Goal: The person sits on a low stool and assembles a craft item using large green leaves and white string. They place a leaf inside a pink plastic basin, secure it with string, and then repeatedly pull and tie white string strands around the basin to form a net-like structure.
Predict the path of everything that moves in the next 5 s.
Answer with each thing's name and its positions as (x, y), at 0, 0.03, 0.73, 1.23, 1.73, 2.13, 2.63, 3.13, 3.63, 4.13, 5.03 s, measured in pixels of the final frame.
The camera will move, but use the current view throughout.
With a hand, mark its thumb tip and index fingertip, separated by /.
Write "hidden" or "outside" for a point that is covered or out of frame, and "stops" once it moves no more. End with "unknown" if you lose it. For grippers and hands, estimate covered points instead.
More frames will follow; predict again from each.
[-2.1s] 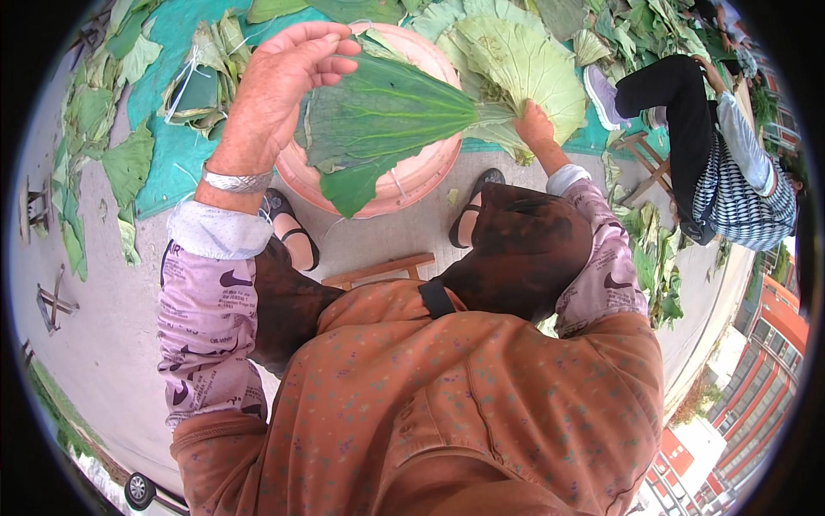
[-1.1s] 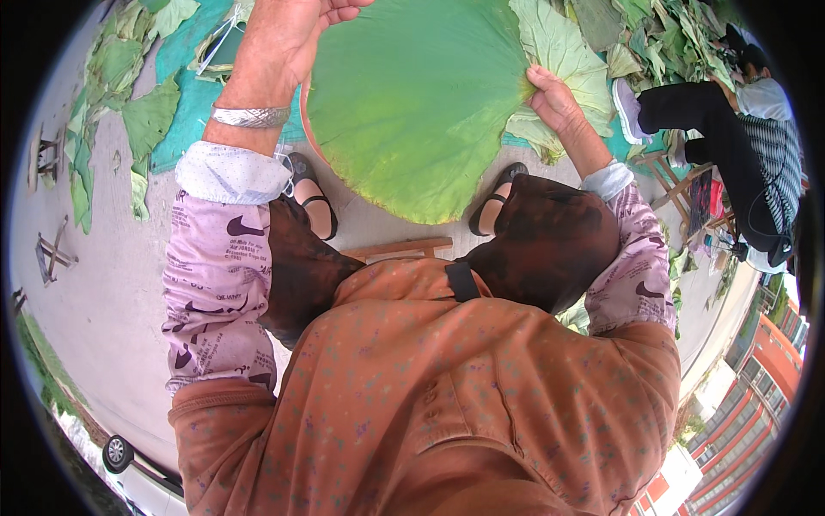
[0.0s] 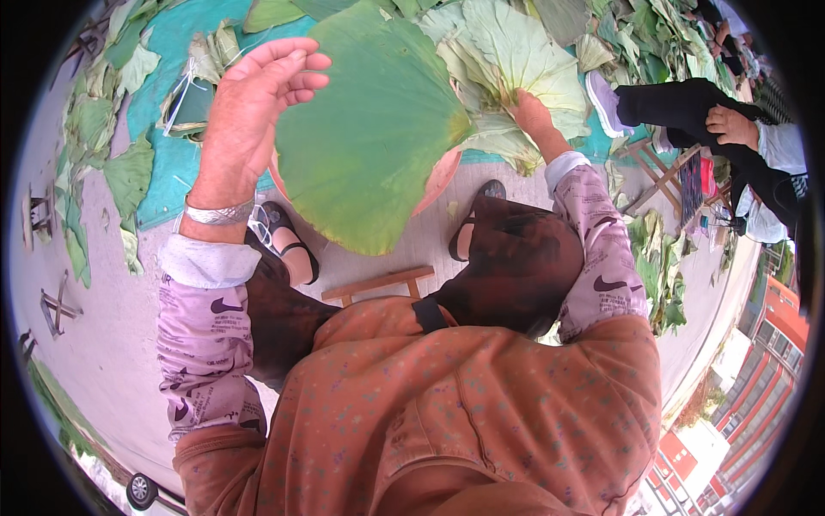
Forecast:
dark green lotus leaf bundle: (513, 58) (513, 57) (472, 29) (373, 117) (368, 142) (362, 159) stops
white tying string: hidden hidden hidden hidden hidden hidden hidden (308, 206) (304, 165) (306, 92) (310, 98)
left hand: (293, 51)/(311, 46) (293, 51)/(312, 46) (270, 41)/(289, 32) (258, 43)/(272, 33) (266, 41)/(280, 37) (312, 179)/(313, 181) (376, 230)/(371, 213) (306, 215)/(297, 226) (299, 158)/(291, 157) (277, 118)/(265, 95) (325, 124)/(330, 132)
right hand: (510, 107)/(518, 90) (512, 106)/(518, 91) (594, 55)/(583, 44) (492, 103)/(483, 101) (480, 108)/(474, 99) (434, 153)/(426, 136) (463, 170)/(456, 148) (465, 136)/(460, 122) (355, 156)/(352, 130) (308, 128)/(309, 133) (306, 60)/(300, 55)

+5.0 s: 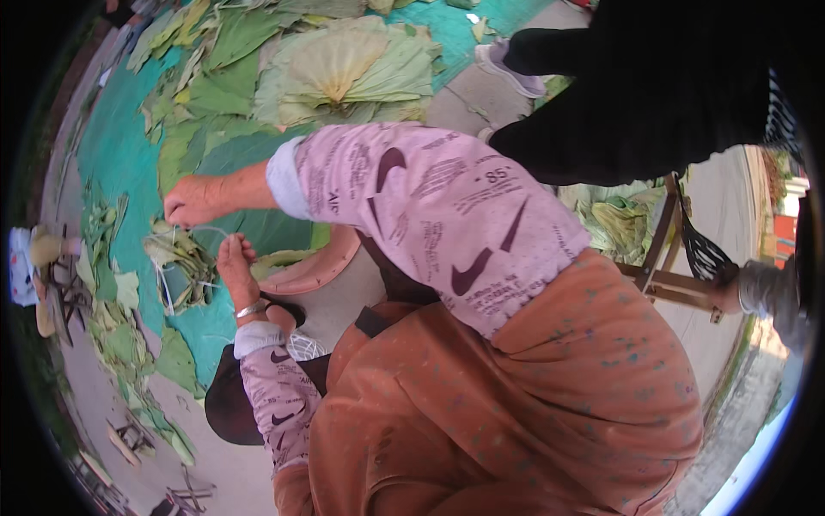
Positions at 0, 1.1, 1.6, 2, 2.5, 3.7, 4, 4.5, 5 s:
dark green lotus leaf bundle: (258, 222) (258, 222) (245, 207) (250, 205) (253, 226) (249, 208) (260, 229) (270, 234) (261, 224)
white tying string: (206, 230) (205, 242) (213, 240) (220, 238) (228, 237) (228, 224) (217, 243) (232, 229) (238, 188)
left hand: (234, 234)/(243, 235) (231, 242)/(241, 239) (242, 245)/(250, 244) (252, 243)/(260, 243) (252, 242)/(260, 242) (253, 237)/(261, 237) (239, 240)/(247, 238) (224, 229)/(229, 228) (213, 222)/(216, 214)
right hand: (177, 216)/(176, 215) (284, 141)/(281, 131) (267, 152)/(269, 138) (244, 137)/(256, 129) (225, 199)/(234, 191) (221, 146)/(224, 150) (225, 175)/(227, 174) (262, 200)/(261, 198) (267, 199)/(268, 198)

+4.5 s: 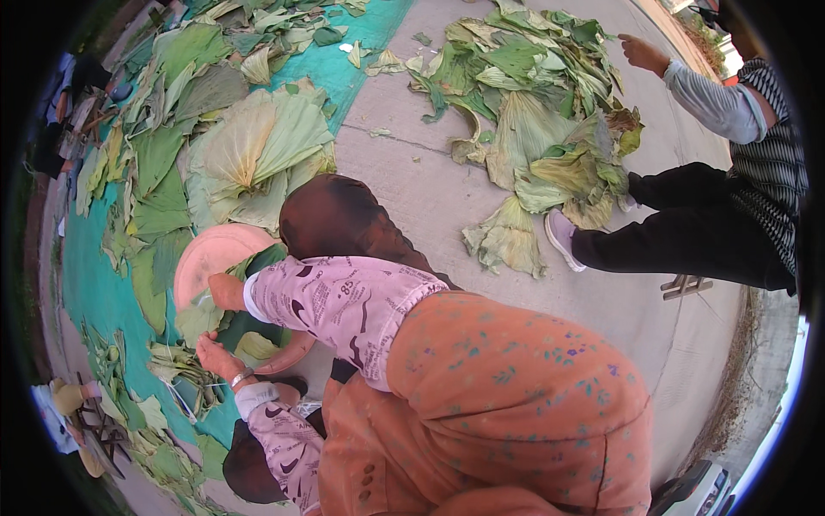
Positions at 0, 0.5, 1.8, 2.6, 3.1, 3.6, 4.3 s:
dark green lotus leaf bundle: (239, 325) (229, 319) (243, 299) (237, 296) (232, 309) (226, 328) (241, 322)
white tying string: (209, 333) (199, 297) hidden hidden (208, 298) (213, 317) (208, 317)
left hand: (202, 336)/(206, 332) (188, 333)/(189, 325) (220, 309)/(224, 308) (228, 302)/(232, 301) (227, 308)/(232, 306) (223, 302)/(228, 299) (211, 309)/(218, 305)
right hand: (222, 299)/(222, 297) (229, 296)/(230, 294) (206, 333)/(205, 330) (207, 333)/(207, 331) (214, 340)/(214, 337) (221, 332)/(210, 334) (218, 311)/(210, 307)

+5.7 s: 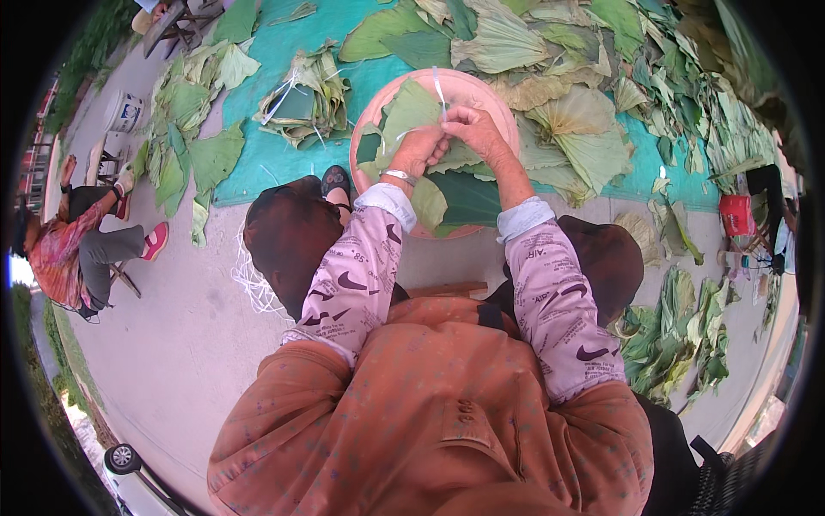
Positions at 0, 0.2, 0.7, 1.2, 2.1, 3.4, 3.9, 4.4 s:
white tying string: (441, 103) (446, 139) (414, 146) (430, 139) (438, 136) (439, 115) (420, 132) (401, 138)
left hand: (443, 128)/(446, 138) (445, 133)/(445, 138) (435, 130)/(432, 127) (438, 141)/(433, 136) (429, 130)/(424, 135) (450, 125)/(450, 129) (440, 132)/(434, 130) (434, 137)/(431, 132)
right hand: (444, 126)/(441, 122) (452, 125)/(443, 117) (441, 127)/(443, 127) (449, 114)/(445, 105) (480, 112)/(479, 107) (463, 129)/(463, 125) (455, 128)/(457, 134) (436, 142)/(433, 138)

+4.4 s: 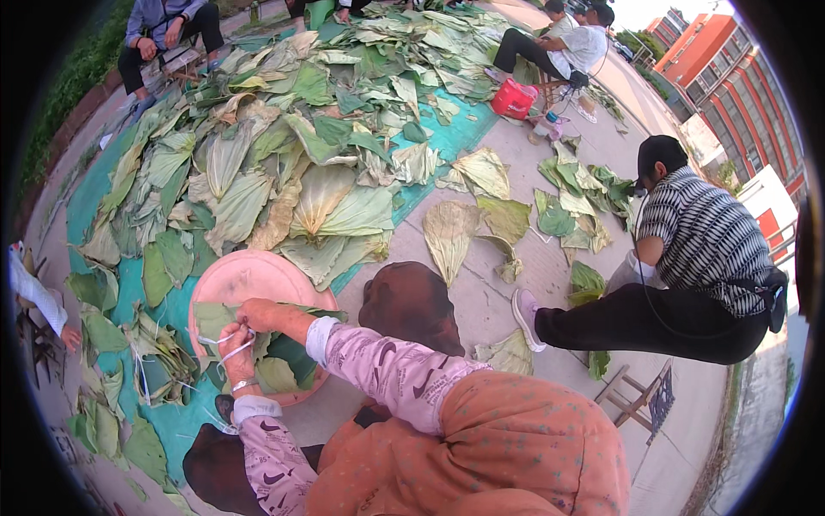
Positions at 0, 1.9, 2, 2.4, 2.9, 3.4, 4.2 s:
dark green lotus leaf bundle: (260, 346) (263, 344) (262, 344) (259, 345) (157, 323) (126, 360) (150, 361)
white tying string: (229, 343) (248, 346) (248, 346) (255, 347) (149, 320) (103, 368) hidden
left hand: (245, 325)/(241, 323) (243, 360)/(232, 362) (243, 365)/(233, 369) (262, 369)/(271, 367) (143, 348)/(141, 343) (108, 380)/(112, 374) (257, 329)/(237, 316)
right hand: (252, 325)/(247, 323) (264, 295)/(268, 278) (266, 296)/(271, 279) (281, 318)/(280, 313) (221, 281)/(222, 276) (264, 332)/(254, 311) (306, 251)/(310, 250)

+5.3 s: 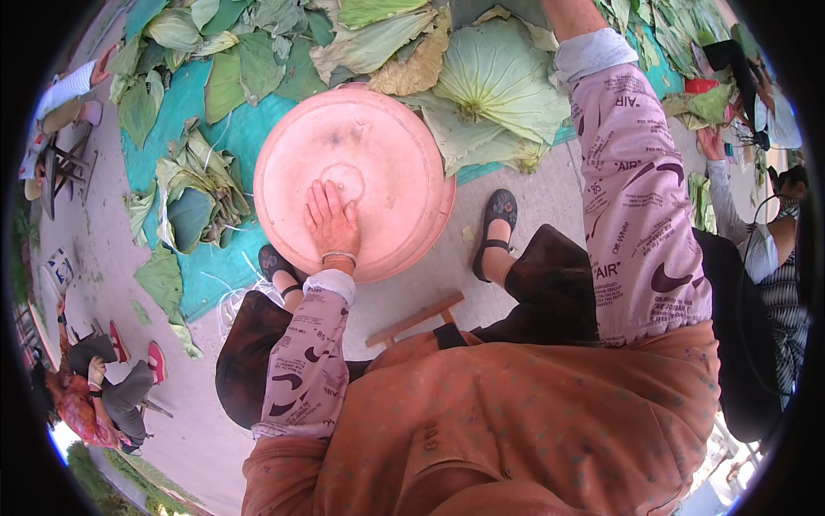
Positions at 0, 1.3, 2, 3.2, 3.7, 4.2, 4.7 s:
folded green lotus leaf: hidden outside (511, 21) hidden hidden hidden hidden
right hand: outside outside (567, 29)/(568, 22) (557, 349)/(562, 349) (577, 352)/(581, 359) (592, 368)/(586, 366) (594, 364)/(589, 361)

